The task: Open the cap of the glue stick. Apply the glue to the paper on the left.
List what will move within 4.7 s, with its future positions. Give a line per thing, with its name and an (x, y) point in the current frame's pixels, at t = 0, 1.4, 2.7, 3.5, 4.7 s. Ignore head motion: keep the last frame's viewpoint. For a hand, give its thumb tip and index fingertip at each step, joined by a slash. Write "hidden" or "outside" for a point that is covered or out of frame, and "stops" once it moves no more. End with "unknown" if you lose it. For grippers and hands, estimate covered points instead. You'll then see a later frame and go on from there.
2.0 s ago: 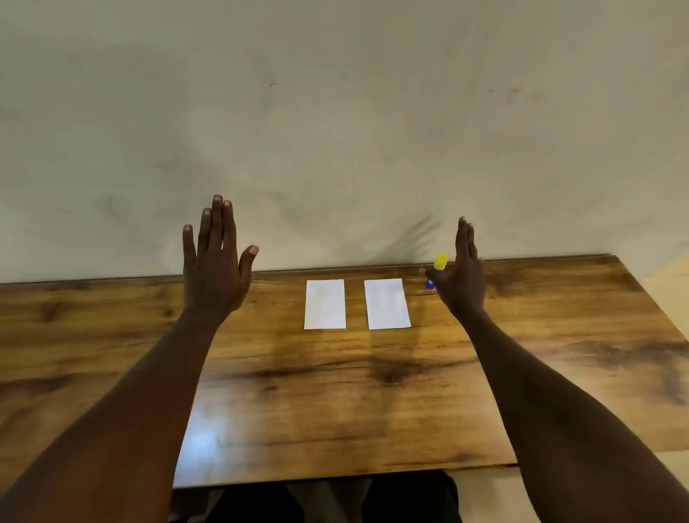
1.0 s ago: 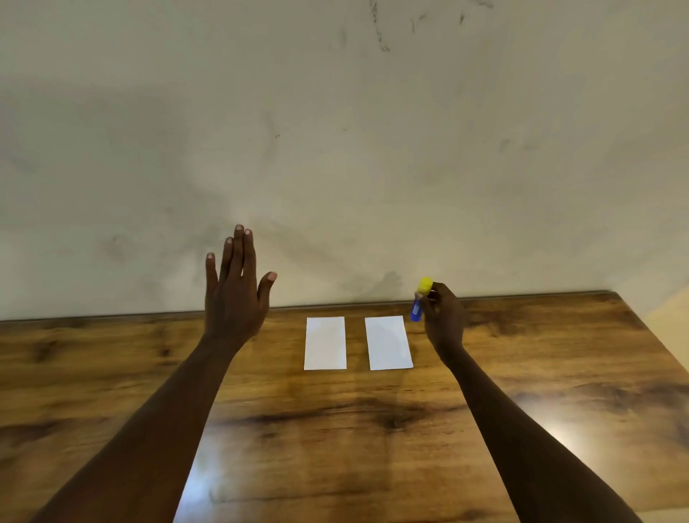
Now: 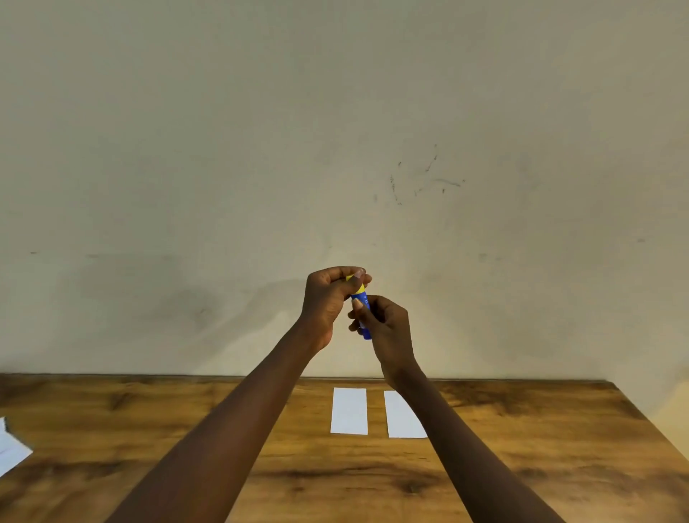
blue glue stick: (363, 313) (368, 268) (368, 250) (366, 244) (359, 181)
yellow glue stick cap: (357, 285) (327, 255) (331, 240) (327, 233) (320, 169)
left hand: (360, 273)/(364, 272) (359, 249)/(342, 248) (362, 234)/(345, 238) (358, 223)/(342, 229) (353, 163)/(336, 165)
right hand: (356, 300)/(349, 303) (364, 282)/(370, 272) (367, 265)/(394, 245) (368, 251)/(375, 237) (357, 204)/(344, 222)

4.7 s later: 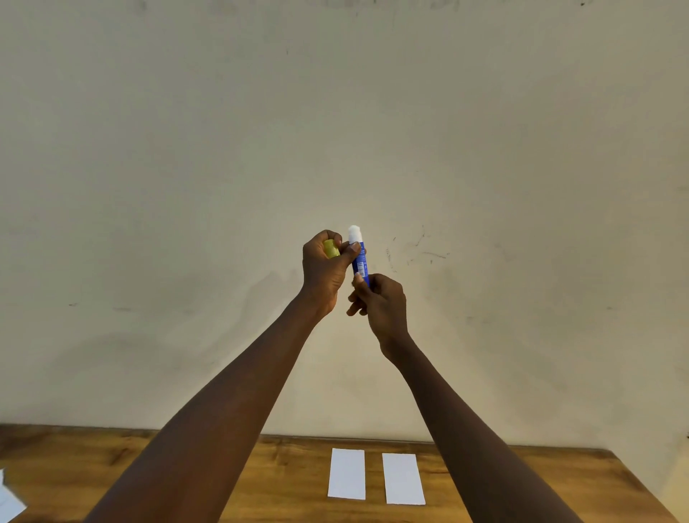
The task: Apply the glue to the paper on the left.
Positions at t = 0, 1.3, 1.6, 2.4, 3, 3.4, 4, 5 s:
blue glue stick: (360, 259) (362, 240) (357, 247) (360, 241) (359, 241) (358, 275) (361, 356) (348, 460)
yellow glue stick cap: (331, 248) (331, 234) (326, 237) (330, 235) (330, 238) (328, 274) (329, 353) (308, 455)
left hand: (356, 243)/(343, 245) (359, 226)/(344, 231) (354, 230)/(341, 235) (357, 226)/(343, 230) (357, 231)/(343, 236) (357, 270)/(341, 275) (354, 353)/(342, 355) (322, 460)/(317, 455)
right hand: (358, 274)/(347, 287) (355, 258)/(374, 235) (355, 263)/(377, 231) (346, 268)/(376, 235) (345, 266)/(369, 226) (345, 299)/(360, 265) (348, 372)/(357, 351) (328, 486)/(340, 452)

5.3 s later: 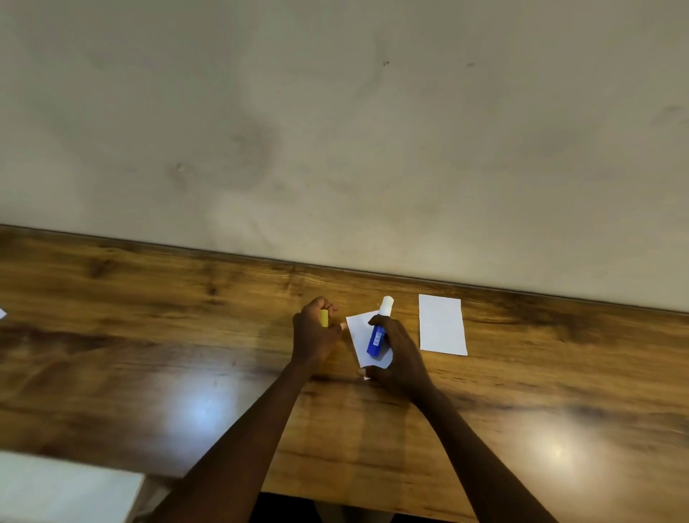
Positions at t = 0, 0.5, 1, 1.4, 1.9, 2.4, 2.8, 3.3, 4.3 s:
blue glue stick: (380, 328) (370, 324) (369, 307) (364, 315) (363, 318) (361, 317) (354, 321) (366, 315) (384, 336)
yellow glue stick cap: (324, 317) (314, 336) stops
small white paper: (369, 340) (366, 348) (357, 348) stops
left hand: (344, 323)/(335, 317) (345, 340)/(316, 317) (345, 342)/(311, 312) stops
right hand: (356, 366)/(369, 322) (362, 355)/(361, 318) (366, 305)/(360, 305) (361, 308)/(358, 312) (351, 316)/(354, 318) (350, 312)/(353, 316) (339, 319)/(342, 323) (351, 314)/(360, 320) (366, 340)/(384, 317)

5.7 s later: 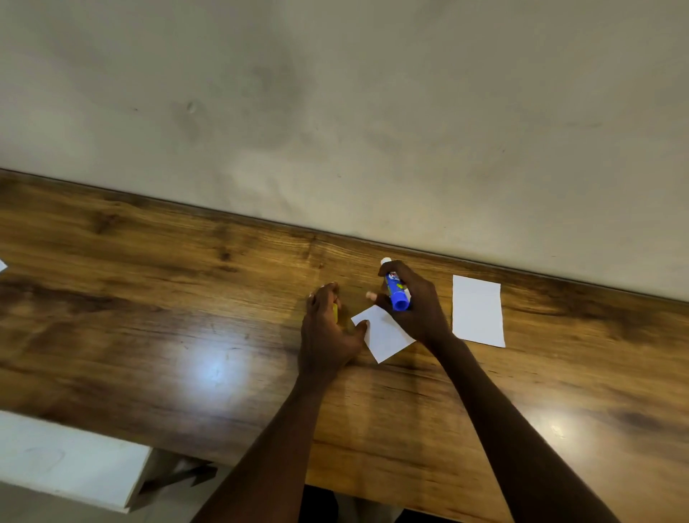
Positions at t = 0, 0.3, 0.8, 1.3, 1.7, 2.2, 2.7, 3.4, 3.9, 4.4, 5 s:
blue glue stick: (395, 286) (398, 299) (379, 308) (432, 290) (467, 310) (443, 322) (449, 270) (415, 290) (382, 307) (421, 293) (420, 333)
small white paper: (388, 328) (389, 331) (389, 331) (389, 331) (389, 331) (394, 321) (404, 307) (388, 333) stops
left hand: (368, 323)/(335, 286) (367, 322)/(334, 285) (366, 320)/(335, 286) (365, 322)/(339, 290) (365, 322)/(337, 287) (367, 321)/(338, 288) (370, 307)/(342, 294) (367, 321)/(335, 287) stops
right hand: (377, 290)/(379, 275) (384, 292)/(383, 294) (366, 306)/(375, 307) (414, 286)/(423, 287) (448, 295)/(457, 287) (393, 324)/(442, 305) (414, 297)/(441, 257) (400, 284)/(398, 274) (370, 302)/(375, 306) (410, 287)/(414, 291) (399, 341)/(423, 316)

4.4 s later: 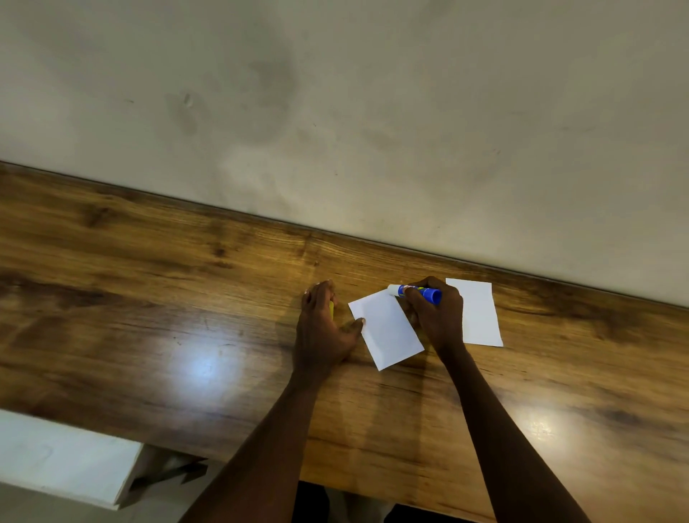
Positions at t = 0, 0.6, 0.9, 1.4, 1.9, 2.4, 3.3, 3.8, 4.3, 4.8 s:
blue glue stick: (417, 292) (415, 331) (437, 326) (447, 332) (405, 271) (407, 289) (393, 291) (424, 279) (423, 291) (438, 310)
small white paper: (386, 329) (386, 329) (382, 326) (390, 315) (386, 321) (383, 324) (383, 324) (383, 324) (383, 324) (383, 311)
right hand: (406, 286)/(410, 290) (394, 339)/(418, 314) (404, 320)/(429, 310) (399, 321)/(448, 306) (395, 302)/(395, 263) (390, 289)/(394, 281) (385, 290)/(384, 303) (414, 279)/(415, 276) (422, 296)/(420, 284) (427, 315)/(438, 292)

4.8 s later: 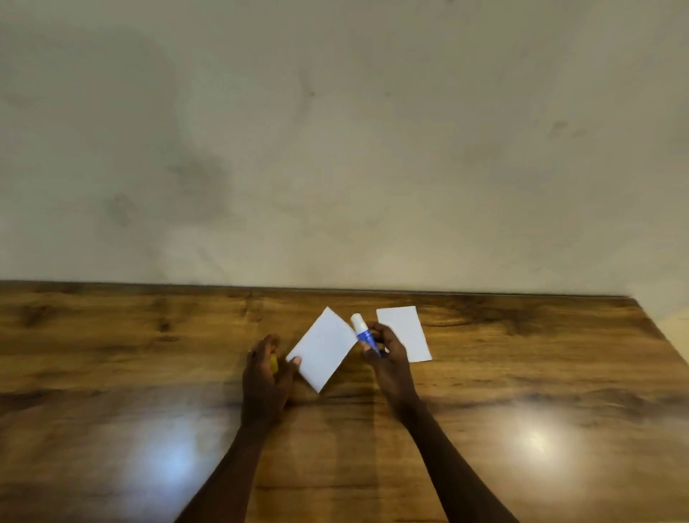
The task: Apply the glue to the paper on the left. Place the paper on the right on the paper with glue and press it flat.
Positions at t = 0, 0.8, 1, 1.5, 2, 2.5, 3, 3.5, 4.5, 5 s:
blue glue stick: (366, 336) (395, 320) (417, 322) (511, 327) (522, 338) (518, 344) stops
yellow glue stick cap: (273, 363) (340, 347) (358, 342) (408, 329) (480, 343) (469, 351) stops
small white paper: (323, 348) (324, 361) (324, 358) (319, 358) (319, 358) (319, 358) (319, 358) (319, 358) (320, 358) (341, 376)
small white paper: (406, 332) (406, 332) (406, 332) (406, 332) (406, 332) (406, 332) (406, 332) (405, 338) (374, 333) (365, 343)
left hand: (298, 360)/(276, 339) (300, 376)/(302, 370) (319, 358)/(307, 355) (424, 329)/(415, 315) (500, 343)/(486, 310) (478, 353)/(487, 317) (435, 345)/(427, 310) (394, 371)/(390, 367) (297, 381)/(282, 353) (335, 410)/(336, 376)
right hand: (358, 344)/(365, 321) (391, 327)/(399, 308) (415, 329)/(422, 309) (505, 331)/(505, 315) (507, 346)/(519, 329) (506, 357)/(518, 333) (516, 374)/(528, 350) (407, 348)/(435, 334) (385, 346)/(389, 337) (378, 354)/(382, 346)

